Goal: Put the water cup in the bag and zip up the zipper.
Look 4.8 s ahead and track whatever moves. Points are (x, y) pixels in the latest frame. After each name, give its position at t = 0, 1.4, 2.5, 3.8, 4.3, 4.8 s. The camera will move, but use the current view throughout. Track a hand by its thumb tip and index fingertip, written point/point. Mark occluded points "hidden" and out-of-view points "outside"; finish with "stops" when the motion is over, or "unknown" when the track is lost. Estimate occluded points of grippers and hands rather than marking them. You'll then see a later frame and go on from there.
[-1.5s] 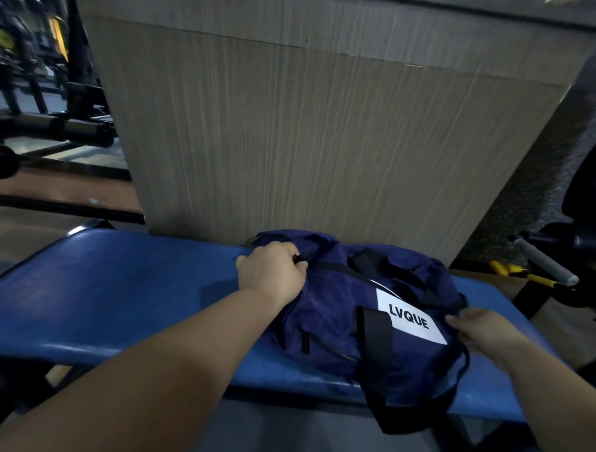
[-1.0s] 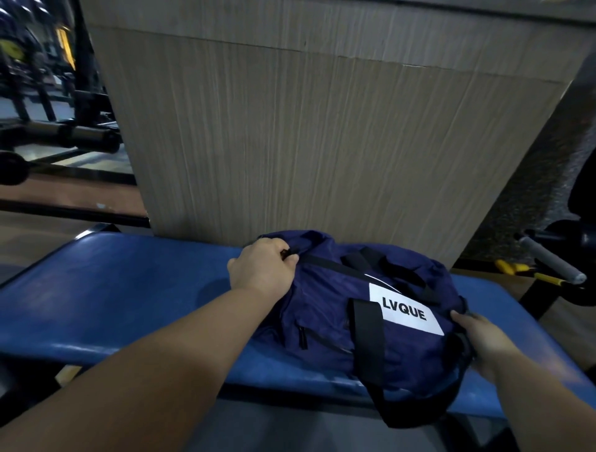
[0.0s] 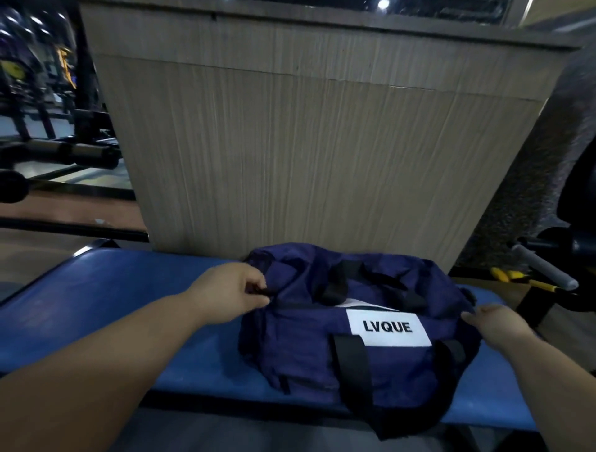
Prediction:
navy LVQUE duffel bag: (357, 323) (346, 333) (341, 340) (348, 338) (341, 337) (341, 338)
left hand: (270, 299)/(263, 299) (334, 347)/(377, 304) (381, 365)/(381, 323) (379, 376)/(377, 328) (379, 379)/(376, 332) (368, 309)/(367, 296)
right hand: (467, 313)/(470, 326) (401, 281)/(400, 266) (409, 308)/(415, 302) (382, 317)/(373, 299) (410, 299)/(418, 304) (413, 302)/(438, 294)

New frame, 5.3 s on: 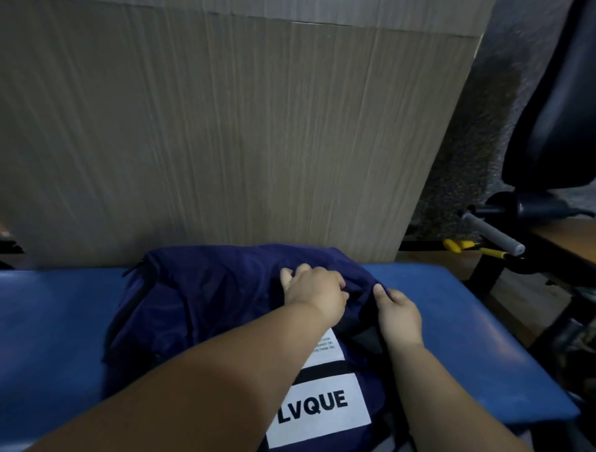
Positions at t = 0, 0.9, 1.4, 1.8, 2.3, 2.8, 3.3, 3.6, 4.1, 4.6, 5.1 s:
navy LVQUE duffel bag: (256, 354) (246, 353) (264, 355) (267, 353) (270, 359) (274, 356) (271, 296) (264, 237) (266, 308) (272, 312) (269, 262)
left hand: (346, 285)/(343, 281) (358, 278)/(349, 296) (328, 270)/(320, 284) (268, 265)/(253, 281) (179, 340)/(142, 292) (139, 325)/(115, 344) (55, 226)/(76, 248) (50, 162)/(61, 186) (170, 251)/(165, 228) (170, 303)/(157, 302) (134, 181)/(129, 187)
right hand: (379, 285)/(370, 297) (369, 283)/(363, 291) (383, 272)/(379, 287) (382, 267)/(383, 277) (396, 318)/(397, 329) (401, 345)/(398, 348) (429, 198)/(429, 226) (413, 134)/(429, 155) (371, 250)/(396, 257) (375, 282)/(383, 261) (396, 182)/(399, 197)

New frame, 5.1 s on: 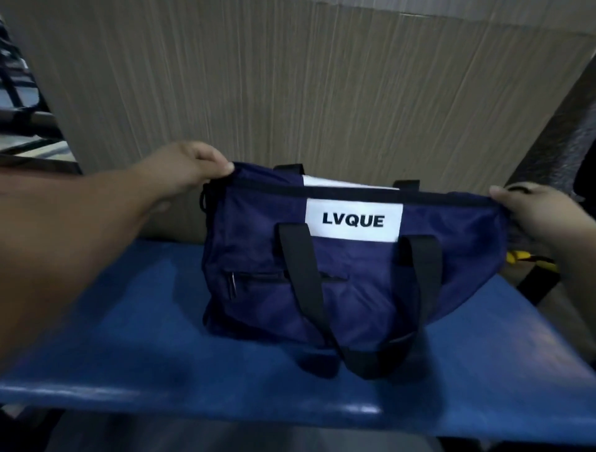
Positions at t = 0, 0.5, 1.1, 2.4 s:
navy LVQUE duffel bag: (349, 256) (325, 281) (329, 284) (332, 284)
left hand: (235, 167)/(232, 172) (239, 211)/(225, 208) (303, 323)/(301, 280) (409, 316)/(403, 279)
right hand: (488, 188)/(490, 204) (392, 252)/(407, 217) (366, 310)/(378, 282) (405, 334)/(410, 299)

